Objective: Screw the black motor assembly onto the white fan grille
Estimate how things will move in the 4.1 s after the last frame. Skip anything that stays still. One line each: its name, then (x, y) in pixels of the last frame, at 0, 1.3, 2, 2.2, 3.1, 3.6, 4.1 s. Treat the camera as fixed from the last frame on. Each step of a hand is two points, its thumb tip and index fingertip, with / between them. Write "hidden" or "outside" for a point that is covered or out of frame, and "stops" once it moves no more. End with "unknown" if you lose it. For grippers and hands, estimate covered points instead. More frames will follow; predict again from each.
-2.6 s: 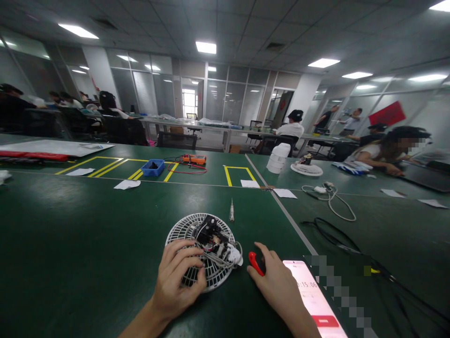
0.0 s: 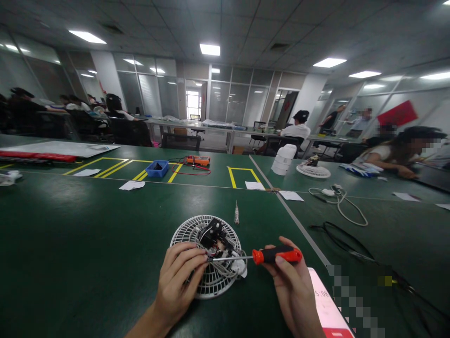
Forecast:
red and black screwdriver: (262, 256) (262, 257) (261, 260) (263, 260) (270, 258) stops
white fan grille with black motor: (206, 254) (206, 254) (206, 254) (206, 254) (206, 255) (199, 263) (199, 264)
left hand: (201, 263)/(207, 258) (207, 268)/(215, 263) (209, 269)/(215, 266) (208, 269)/(217, 266) (208, 249)/(201, 221) (205, 252)/(197, 234) (205, 252)/(196, 233)
right hand: (278, 251)/(282, 239) (273, 252)/(277, 246) (273, 257)/(277, 250) (274, 257)/(277, 249) (282, 258)/(290, 260) stops

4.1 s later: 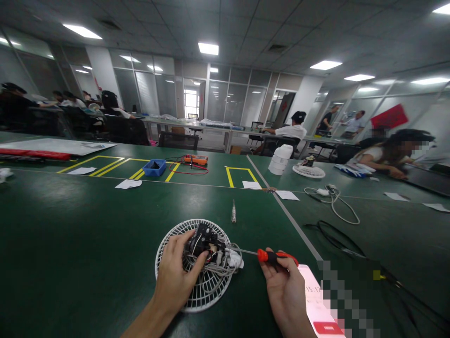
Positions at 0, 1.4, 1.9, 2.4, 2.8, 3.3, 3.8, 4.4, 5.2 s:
right hand: (276, 255)/(283, 257) (271, 245)/(276, 255) (273, 244)/(276, 252) (273, 243)/(276, 248) (273, 246)/(276, 241) (272, 245)/(272, 241) (274, 243)/(272, 241) (276, 244)/(273, 240) (272, 248)/(273, 251)

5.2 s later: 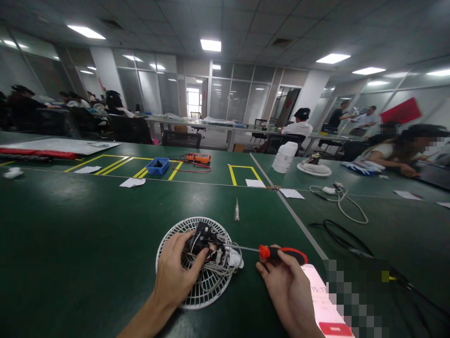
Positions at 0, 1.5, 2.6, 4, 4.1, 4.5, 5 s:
left hand: (203, 249)/(195, 234) (210, 258)/(212, 242) (211, 259)/(219, 240) (201, 248)/(198, 222) (203, 249)/(199, 223) (204, 244)/(197, 215) (204, 244)/(199, 222)

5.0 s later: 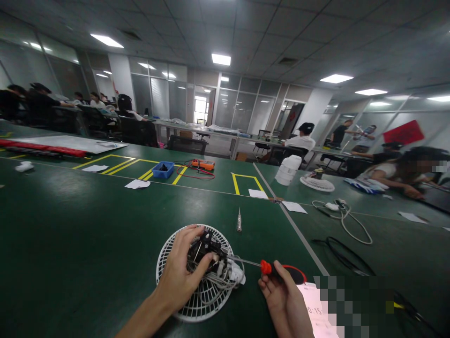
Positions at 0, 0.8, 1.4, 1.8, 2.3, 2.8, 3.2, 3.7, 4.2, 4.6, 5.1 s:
right hand: (272, 259)/(275, 265) (274, 263)/(281, 261) (274, 262)/(279, 259) (277, 259)/(281, 256) (274, 260)/(281, 251) (271, 262)/(276, 253) (268, 263)/(273, 259) (270, 260)/(272, 258) (271, 263)/(274, 255) (271, 262)/(278, 258) (272, 260)/(274, 255)

